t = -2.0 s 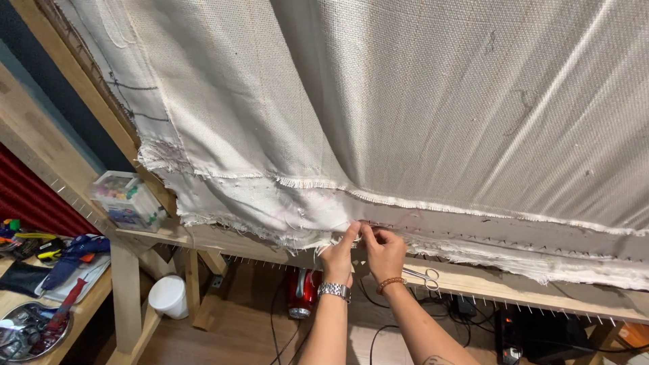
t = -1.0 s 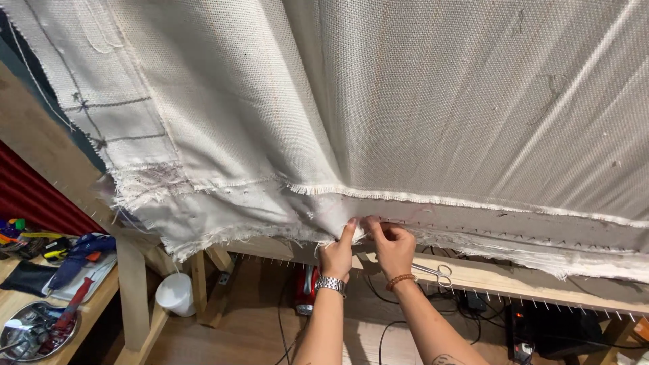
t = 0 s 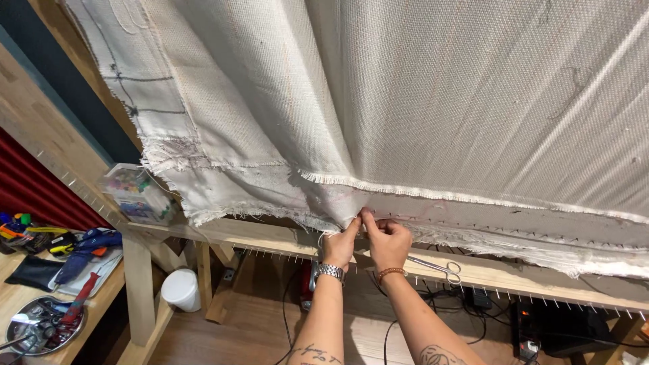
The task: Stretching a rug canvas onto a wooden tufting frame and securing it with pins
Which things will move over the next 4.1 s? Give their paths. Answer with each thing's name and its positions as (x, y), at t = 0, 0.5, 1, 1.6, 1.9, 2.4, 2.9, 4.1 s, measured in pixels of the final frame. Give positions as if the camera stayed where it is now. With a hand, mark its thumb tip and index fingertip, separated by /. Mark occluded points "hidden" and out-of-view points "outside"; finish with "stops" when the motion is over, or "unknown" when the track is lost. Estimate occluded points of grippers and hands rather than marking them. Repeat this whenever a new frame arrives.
white rug canvas: (380, 117) (379, 120) (378, 120) (376, 121) (376, 116) (379, 95) (378, 73) (399, 57)
left hand: (365, 225)/(349, 231) (359, 221)/(356, 236) (357, 216)/(356, 238) (350, 219)/(351, 244) (349, 217)/(345, 237) (347, 208)/(335, 234) (347, 193)/(344, 224) (339, 195)/(325, 220)
right hand: (362, 212)/(368, 230) (362, 214)/(366, 232) (363, 213)/(366, 228) (362, 214)/(366, 231) (359, 215)/(364, 227) (353, 204)/(363, 229) (357, 201)/(355, 222) (357, 196)/(361, 223)

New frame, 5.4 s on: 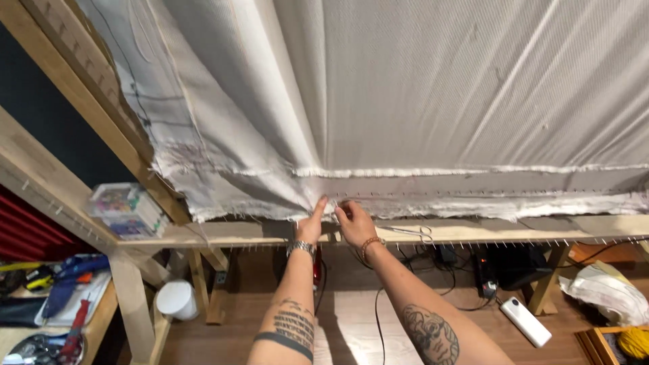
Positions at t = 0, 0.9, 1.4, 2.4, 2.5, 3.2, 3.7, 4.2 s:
white rug canvas: (385, 106) (389, 133) (356, 123) (353, 113) (350, 115) (345, 102) (343, 82) (347, 73)
left hand: (333, 197)/(318, 222) (342, 205)/(322, 228) (323, 202)/(316, 211) (301, 212)/(289, 213) (300, 208)/(288, 209) (298, 201)/(292, 211) (189, 208)/(187, 207) (198, 207)/(193, 209)
right hand: (333, 209)/(337, 210) (334, 219)/(333, 218) (322, 197)/(324, 202) (311, 198)/(317, 197) (310, 197)/(317, 196) (308, 193)/(315, 196) (308, 195)/(311, 202) (304, 195)/(309, 200)

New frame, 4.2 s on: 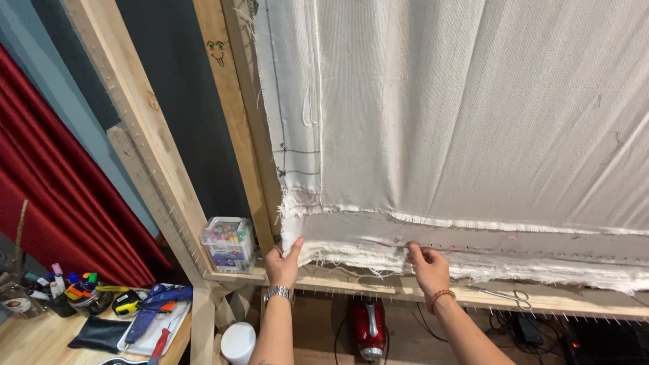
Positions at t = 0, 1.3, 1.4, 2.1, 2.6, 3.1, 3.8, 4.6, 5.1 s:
white rug canvas: (456, 137) (441, 157) (441, 158) (431, 163) (432, 165) (430, 164) (424, 165) stops
left hand: (302, 247)/(295, 249) (300, 247)/(293, 246) (300, 249)/(293, 247) (299, 250)/(292, 249) (298, 251)/(291, 251) (297, 250)/(289, 251) (293, 248)/(287, 251) (289, 248)/(281, 253) (290, 248)/(283, 255)
right hand: (406, 244)/(408, 251) (372, 250)/(372, 258) (376, 248)/(373, 255) (372, 247)/(369, 256) (374, 250)/(370, 256) (374, 249)/(372, 250) (366, 241)/(368, 254) (352, 241)/(364, 258) (358, 244)/(369, 264)

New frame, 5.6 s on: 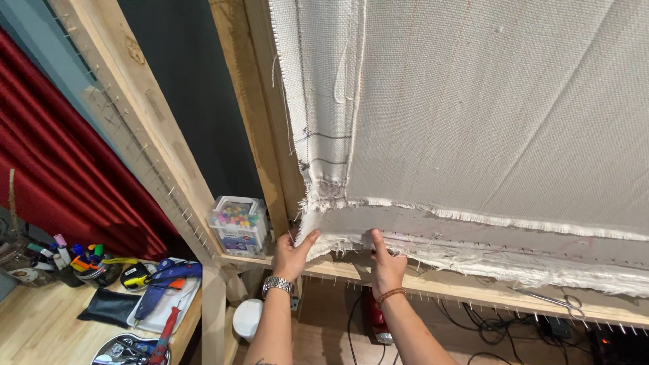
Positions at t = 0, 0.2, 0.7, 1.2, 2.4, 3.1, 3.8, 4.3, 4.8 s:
white rug canvas: (472, 137) (467, 136) (463, 140) (459, 140) (463, 137) (458, 142) (466, 150) (463, 147) (468, 146)
left hand: (309, 239)/(302, 245) (310, 237)/(303, 242) (308, 242)/(302, 248) (310, 241)/(301, 250) (311, 237)/(306, 243) (311, 238)/(305, 243) (315, 236)/(310, 244) stops
right hand: (374, 233)/(383, 250) (368, 230)/(387, 251) (360, 232)/(372, 253) (360, 231)/(364, 254) (343, 231)/(357, 249) (335, 233)/(348, 244) (324, 225)/(335, 251) (309, 221)/(328, 244) (305, 234)/(331, 248)

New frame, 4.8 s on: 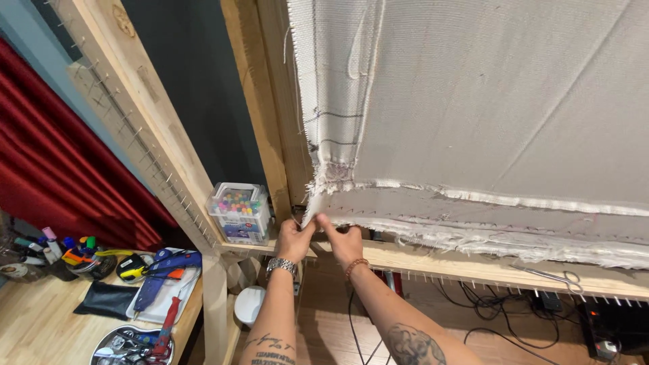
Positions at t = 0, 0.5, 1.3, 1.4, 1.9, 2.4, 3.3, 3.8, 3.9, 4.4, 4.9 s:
white rug canvas: (477, 126) outside outside outside outside outside outside outside outside outside outside
left hand: (317, 223)/(315, 225) (368, 236)/(360, 228) outside outside outside unknown
right hand: (311, 220)/(336, 234) (528, 240)/(522, 242) outside outside outside unknown

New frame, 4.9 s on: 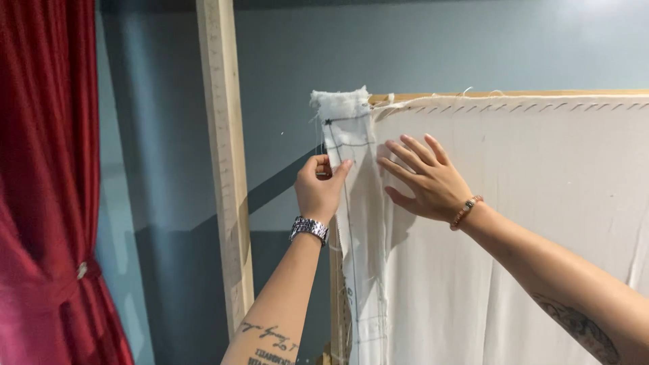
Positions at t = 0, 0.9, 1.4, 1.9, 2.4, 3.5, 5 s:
left hand: (351, 163)/(334, 164) (344, 153)/(341, 161) (336, 154)/(329, 164) (331, 150)/(320, 165) (335, 147)/(316, 170) (346, 176)/(319, 191) (338, 163)/(334, 167)
right hand: (386, 189)/(379, 162) (355, 141)/(328, 116) (336, 137)/(333, 140) (340, 123)/(342, 131) (337, 126)/(334, 131) (337, 158)/(343, 155) (351, 176)/(349, 174)

